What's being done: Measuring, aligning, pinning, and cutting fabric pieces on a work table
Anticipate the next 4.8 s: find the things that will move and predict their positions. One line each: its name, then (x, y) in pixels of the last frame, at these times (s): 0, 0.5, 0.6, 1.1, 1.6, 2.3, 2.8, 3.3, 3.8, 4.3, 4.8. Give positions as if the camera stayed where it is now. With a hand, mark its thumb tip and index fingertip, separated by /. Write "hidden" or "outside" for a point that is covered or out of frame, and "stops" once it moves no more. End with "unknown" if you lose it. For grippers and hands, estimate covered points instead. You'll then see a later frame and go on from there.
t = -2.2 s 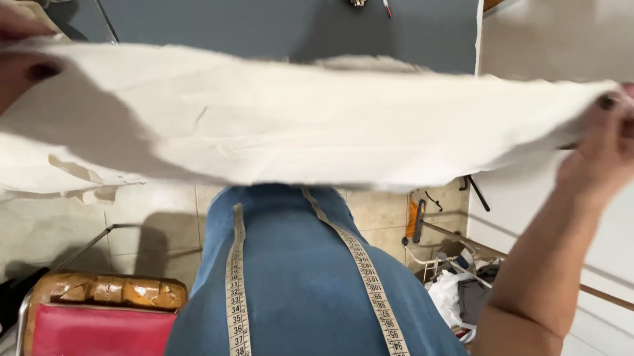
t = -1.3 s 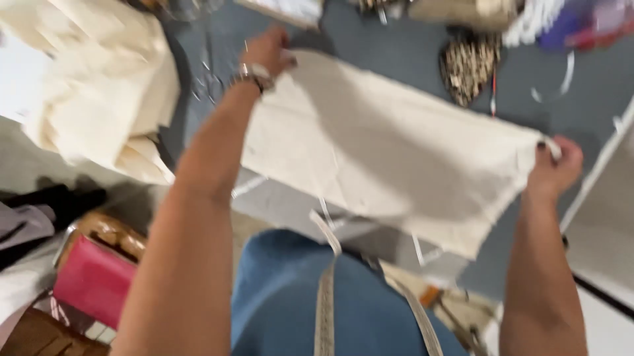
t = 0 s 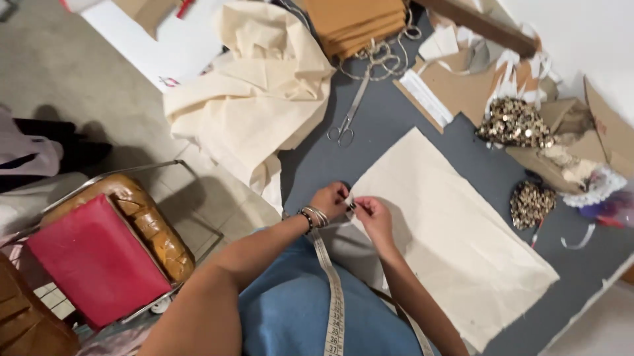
cream rectangular fabric piece: (451, 237) (444, 223) (444, 222) (443, 228) (439, 230) (446, 238) (450, 241) (451, 245) (441, 243) (451, 250) (448, 247)
grey fabric panel with white zigzag: (359, 255) (358, 258) (356, 255) (389, 278) (392, 289) (363, 266) (363, 266) (375, 279) (372, 279) (383, 286) (383, 283)
left hand: (347, 205)/(346, 196) (340, 208)/(339, 196) (340, 205)/(339, 193) (341, 203)/(340, 188) (398, 280)/(408, 274) (431, 298)/(441, 289) (447, 323)/(454, 320) (454, 337)/(453, 332) (461, 315)/(460, 313) (482, 324)/(475, 324) (487, 313)/(488, 313)
right hand: (355, 205)/(356, 200) (350, 200)/(353, 196) (352, 196)/(353, 195) (418, 218)/(422, 214) (417, 275)/(420, 267) (445, 298)/(446, 292) (462, 328)/(459, 325) (475, 338)/(477, 337) (484, 337)/(491, 334) (486, 335)/(492, 334) (489, 326)/(485, 327)

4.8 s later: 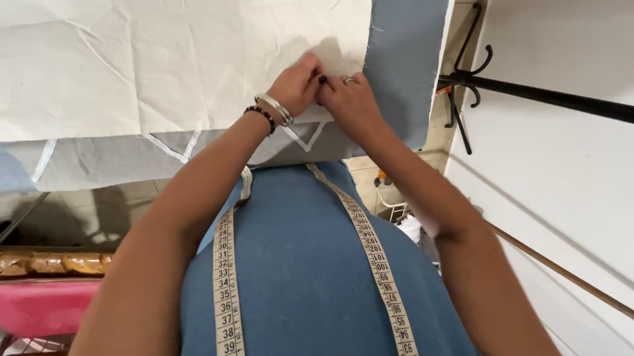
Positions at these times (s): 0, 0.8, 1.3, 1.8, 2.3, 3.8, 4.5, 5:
cream rectangular fabric piece: (178, 51) (160, 39) (160, 39) (191, 43) (158, 66) outside (100, 10) outside
left hand: (319, 77)/(320, 76) (324, 76)/(322, 73) (308, 88)/(306, 87) (334, 4)/(335, 1) outside/(328, 2) outside (53, 140)/(34, 107) outside
right hand: (333, 89)/(327, 97) (314, 104)/(317, 98) (320, 82)/(320, 75) (342, 11)/(345, 3) (314, 55)/(307, 50) (161, 142)/(164, 130) (320, 102)/(316, 114) outside

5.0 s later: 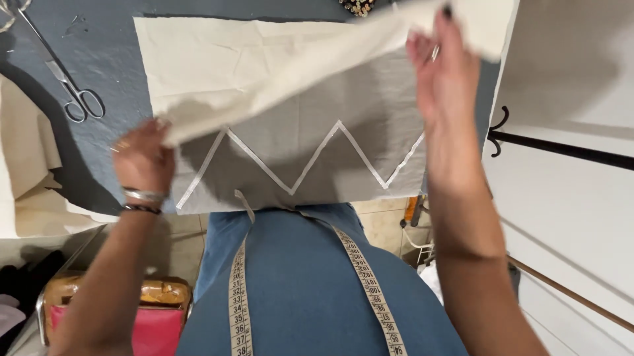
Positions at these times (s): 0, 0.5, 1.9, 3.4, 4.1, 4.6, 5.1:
cream rectangular fabric piece: (317, 61) (273, 45) (289, 118) (277, 128) stops
left hand: (160, 149)/(171, 123) outside (174, 153)/(172, 119) outside outside unknown
right hand: (442, 14)/(440, 17) (570, 64)/(581, 86) (431, 155)/(440, 149) (382, 170)/(397, 159) (369, 169)/(383, 151) (367, 163)/(379, 143) (377, 172)/(393, 151)

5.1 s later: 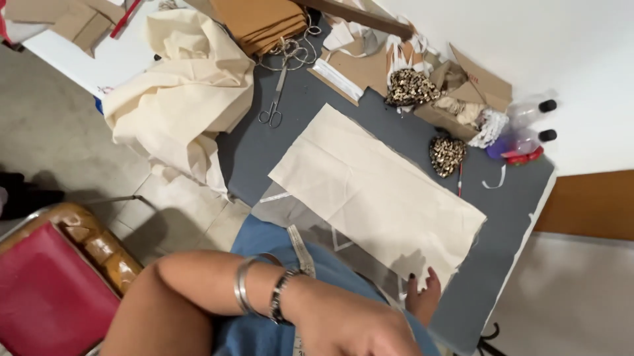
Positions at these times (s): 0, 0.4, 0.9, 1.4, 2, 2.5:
left hand: outside outside outside (11, 352)/(42, 346) outside (153, 355)/outside
right hand: (415, 273)/(430, 266) (395, 265)/(401, 251) outside outside outside unknown

